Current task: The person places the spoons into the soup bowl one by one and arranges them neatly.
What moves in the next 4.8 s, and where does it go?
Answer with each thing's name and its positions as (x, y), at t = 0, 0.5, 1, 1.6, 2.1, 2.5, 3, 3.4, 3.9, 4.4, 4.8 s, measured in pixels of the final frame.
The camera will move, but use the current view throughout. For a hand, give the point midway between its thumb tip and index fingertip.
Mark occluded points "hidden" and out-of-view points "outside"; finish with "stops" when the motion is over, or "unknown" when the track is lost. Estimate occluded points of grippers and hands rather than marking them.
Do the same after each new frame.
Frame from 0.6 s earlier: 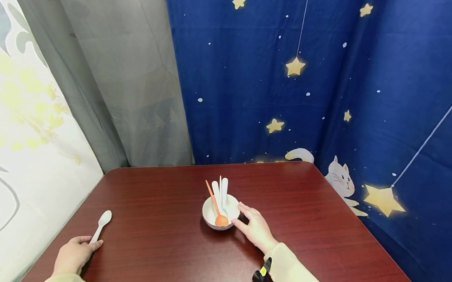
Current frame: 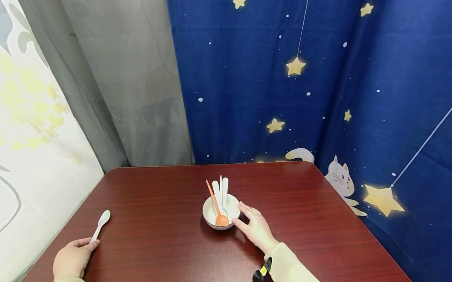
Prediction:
white plastic spoon: (99, 227) (100, 229) (102, 228) (107, 227) (105, 227) (104, 226) (104, 226) (108, 223) (119, 218) (131, 211) (141, 206)
left hand: (90, 240) (91, 242) (93, 241) (91, 234) (89, 231) unknown

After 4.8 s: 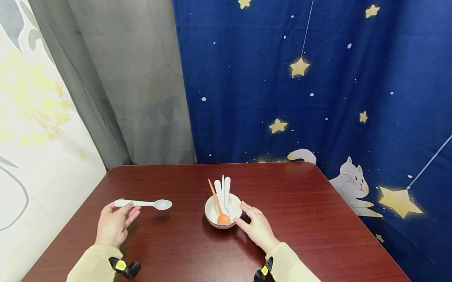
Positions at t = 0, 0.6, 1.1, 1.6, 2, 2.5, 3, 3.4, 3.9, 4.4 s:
white plastic spoon: (144, 204) (164, 201) (179, 199) (192, 197) (200, 199) (208, 200) (212, 203) stops
left hand: (125, 201) (146, 195) (162, 190) (176, 187) (185, 186) (195, 188) (199, 191) (200, 193) (199, 196) (203, 192)

